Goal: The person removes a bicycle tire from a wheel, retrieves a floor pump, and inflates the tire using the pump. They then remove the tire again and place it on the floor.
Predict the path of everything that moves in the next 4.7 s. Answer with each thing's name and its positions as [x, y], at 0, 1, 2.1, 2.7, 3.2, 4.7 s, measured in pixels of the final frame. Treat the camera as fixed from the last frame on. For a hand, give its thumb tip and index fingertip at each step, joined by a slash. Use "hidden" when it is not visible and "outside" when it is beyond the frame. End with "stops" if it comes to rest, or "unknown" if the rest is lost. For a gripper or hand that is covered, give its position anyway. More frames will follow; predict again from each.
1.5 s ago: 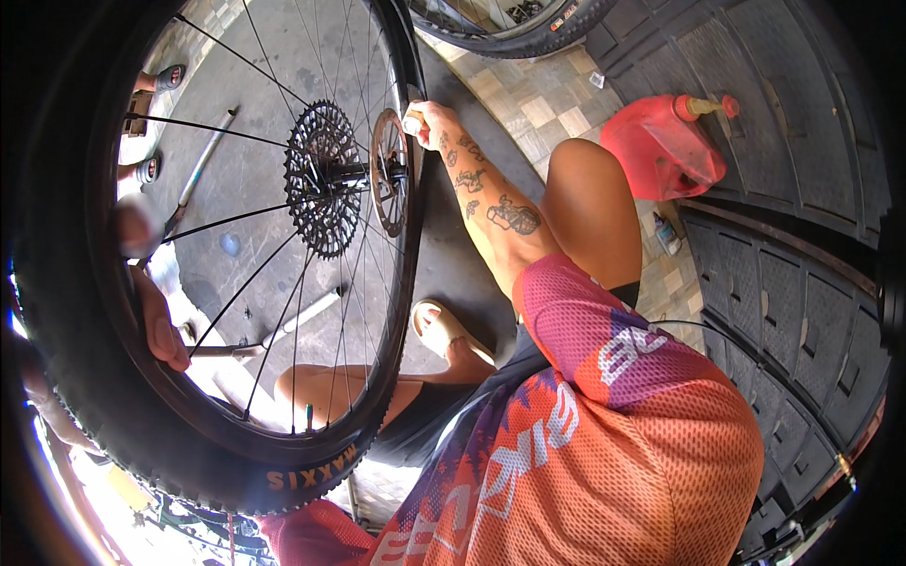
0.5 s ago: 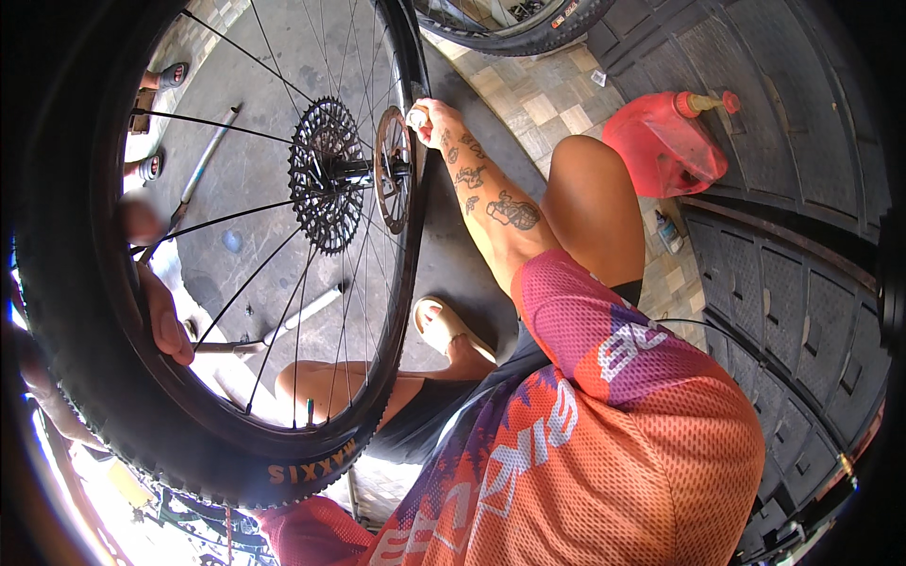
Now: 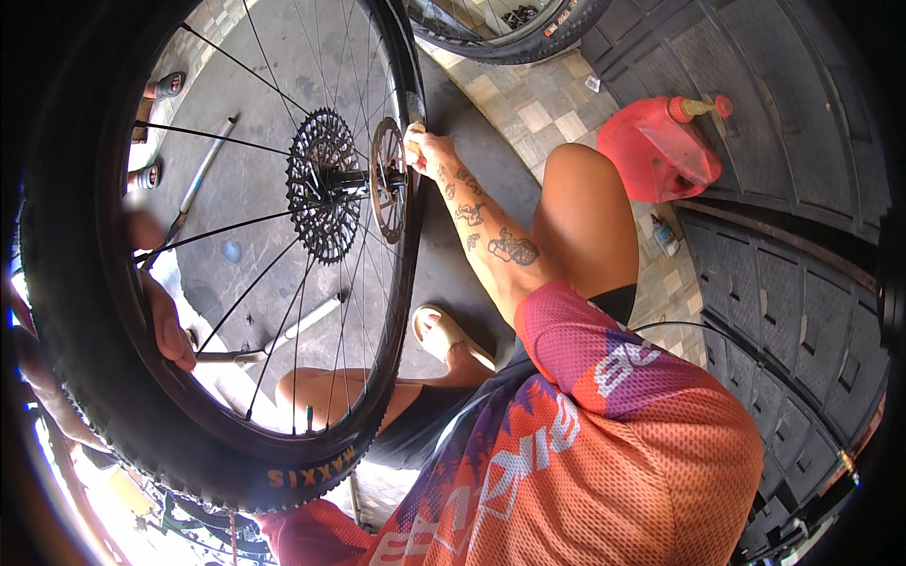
bicycle wheel with black Maxxis tire: [323, 187] [326, 182] [324, 192] [327, 187] [320, 193] [204, 224]
small white sealant bottle: [415, 137] [413, 143] [419, 151] [425, 150] [530, 111] [533, 117]
left hand: [126, 266]/[168, 292] [115, 286]/[157, 309] [129, 277]/[165, 312] [136, 274]/[167, 309] [136, 315]/[167, 344] [68, 372]/[85, 365]
right hand: [405, 129]/[410, 135] [416, 120]/[413, 129] [411, 140]/[417, 151] [421, 162]/[436, 147] [520, 118]/[538, 110] outside/[413, 21]

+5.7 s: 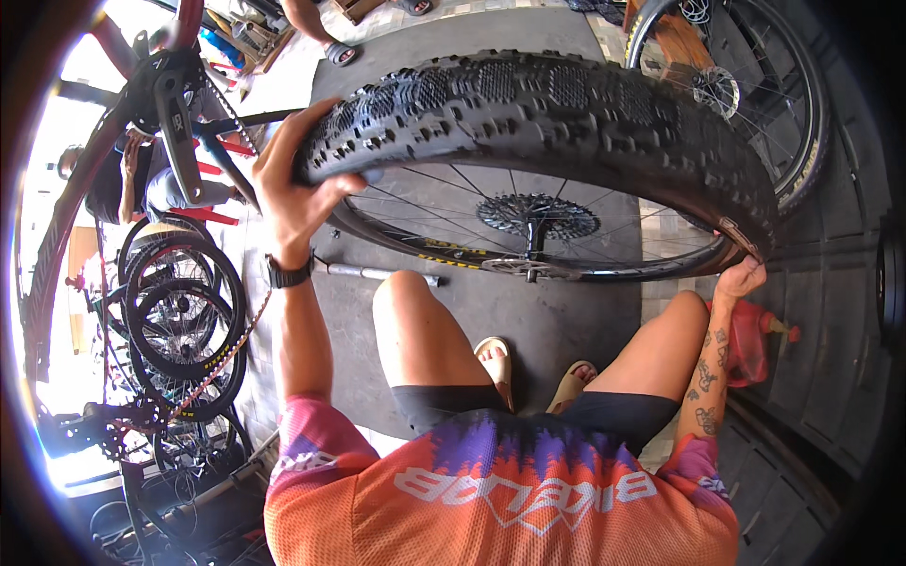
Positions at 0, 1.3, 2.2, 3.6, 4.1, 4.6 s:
bicycle wheel with black Maxxis tire: [535, 205] [560, 229] [568, 229] [532, 216] [581, 226] [513, 356]
left hand: [358, 174]/[313, 114] [619, 139]/[528, 80] [651, 123]/[558, 72] [363, 241]/[359, 210] [315, 296]/[304, 261] [444, 336]/[426, 287]
right hand: [752, 256]/[747, 235] [737, 255]/[733, 225] [728, 230]/[717, 219] [646, 160]/[712, 66] [743, 191]/[742, 178] outside

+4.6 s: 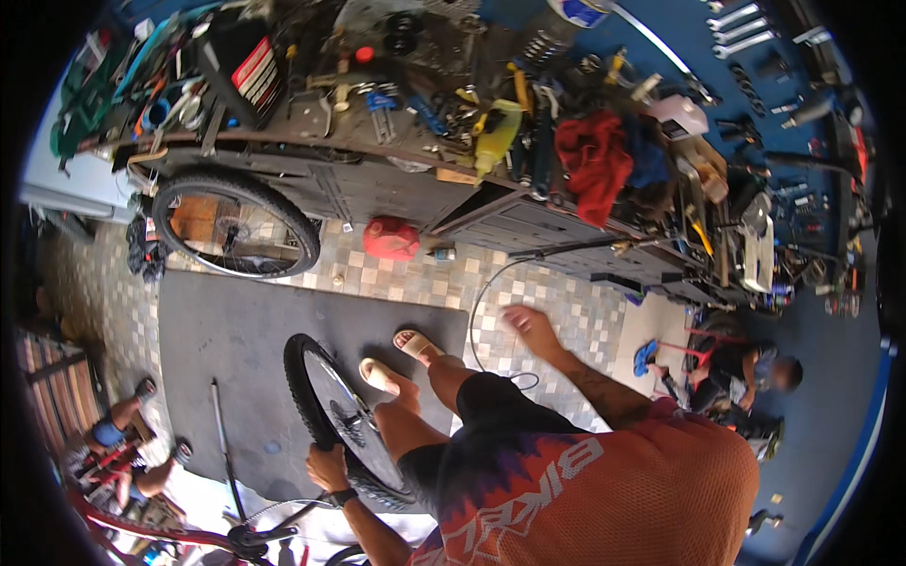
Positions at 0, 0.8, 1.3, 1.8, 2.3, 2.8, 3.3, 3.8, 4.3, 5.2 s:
bicycle wheel with black Maxxis tire: [348, 422] [347, 404] [345, 403] [348, 397] [349, 399] [341, 403] [327, 383] [309, 379] [303, 375] [348, 451]
left hand: [337, 446]/[323, 448] [344, 428]/[308, 435] [354, 437]/[335, 452] [351, 431]/[323, 437] [351, 425]/[324, 428] [368, 447]/[354, 460] [312, 432]/[297, 438] [312, 430]/[294, 441] [306, 423]/[298, 425] [319, 536]/[309, 512]
right hand: [506, 316]/[503, 307] [667, 168]/[671, 157] [673, 138]/[676, 147] [671, 139]/[675, 134] [659, 141]/[664, 140] [545, 212]/[547, 195] [348, 428]/[340, 420] [333, 435]/[325, 436] [350, 404]/[346, 395] [542, 439]/[529, 446]

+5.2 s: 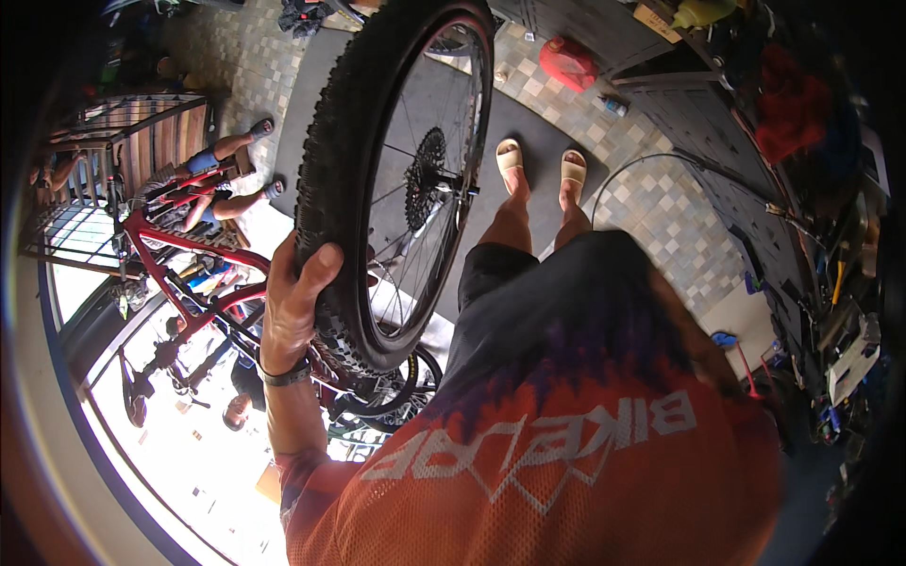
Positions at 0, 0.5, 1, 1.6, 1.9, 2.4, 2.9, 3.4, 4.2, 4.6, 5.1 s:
bicycle wheel with black Maxxis tire: [418, 181] [497, 179] [483, 170] [464, 165] [451, 158] [430, 146] [461, 142] [532, 130] [685, 201] [686, 199] [672, 172]
left hand: [333, 240]/[346, 229] [427, 266]/[413, 252] [404, 260]/[393, 237] [392, 265]/[394, 244] [375, 246]/[382, 236] [376, 218]/[379, 218] [451, 180]/[440, 170] [485, 195]/[473, 172] [610, 253]/[608, 211] [622, 244]/[618, 200] [611, 197]/[613, 163]
right hand: [599, 311]/[584, 309] [471, 271]/[449, 256] [458, 258]/[465, 249] [417, 259]/[409, 243] [412, 250]/[405, 236] [424, 210]/[422, 201] outside [476, 197]/[477, 183] [568, 218]/[585, 207] [582, 214]/[600, 197] [582, 198]/[595, 182]

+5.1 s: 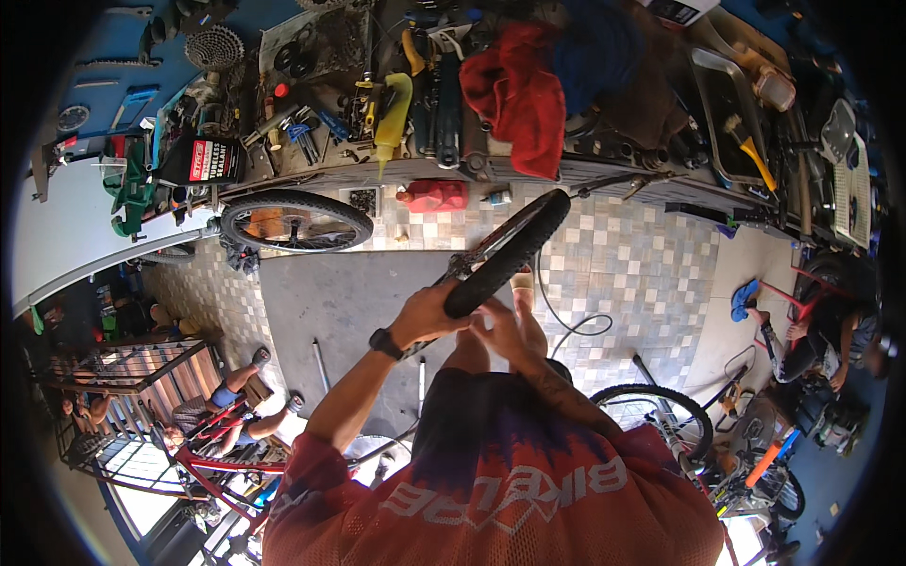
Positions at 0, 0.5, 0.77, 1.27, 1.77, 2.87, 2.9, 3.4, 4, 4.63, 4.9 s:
bicycle wheel with black Maxxis tire: [488, 269] [486, 240] [499, 232] [516, 207] [507, 202] [623, 209] stops
black air hose: [545, 290] [558, 316] [558, 312] [567, 281] [653, 277] [714, 249] [711, 270] hidden hidden hidden hidden
metal air blow gun: [637, 181] [645, 189] [643, 190] [693, 237] [781, 331] hidden hidden [870, 321] hidden hidden hidden
left hand: [470, 320]/[461, 288] [501, 267]/[499, 243] [524, 253]/[521, 234] [507, 210]/[513, 185] [481, 199]/[490, 172] [817, 268]/[814, 264] [818, 266]/[814, 266] [802, 293]/[789, 292] [798, 263]/[792, 272] [815, 273]/[810, 286] [820, 277]/[815, 293]
right hand: [471, 323]/[471, 305] [640, 186]/[662, 186] [648, 187]/[660, 194] [669, 228]/[678, 230] [745, 314]/[751, 313] [852, 260]/[834, 244] [854, 261]/[836, 247] [837, 335]/[824, 337] [875, 281]/[874, 277] unknown

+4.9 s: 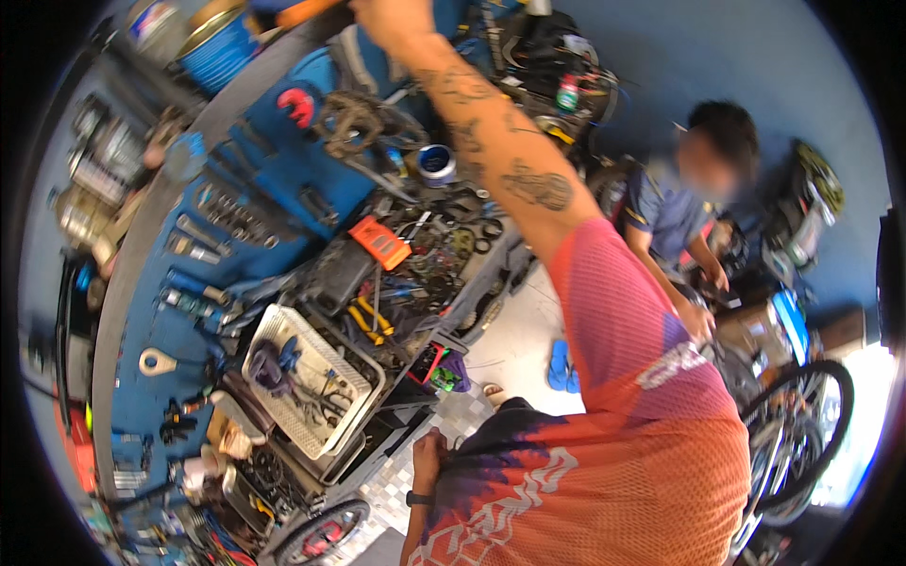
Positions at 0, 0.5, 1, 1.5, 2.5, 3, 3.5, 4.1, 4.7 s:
black air hose: hidden hidden [437, 552] [437, 565] outside outside [353, 544] outside outside
blue tire inflator with pressure gauge: hidden hidden hidden hidden hidden [143, 538] [143, 538] [137, 560] outside
left hand: [432, 427]/[443, 449] [443, 427]/[456, 446] [431, 423]/[454, 430] [432, 413]/[454, 423] [401, 565]/[402, 547] [378, 534]/[383, 525] [321, 559]/[327, 551] outside outside
right hand: [356, 1]/outside outside unknown

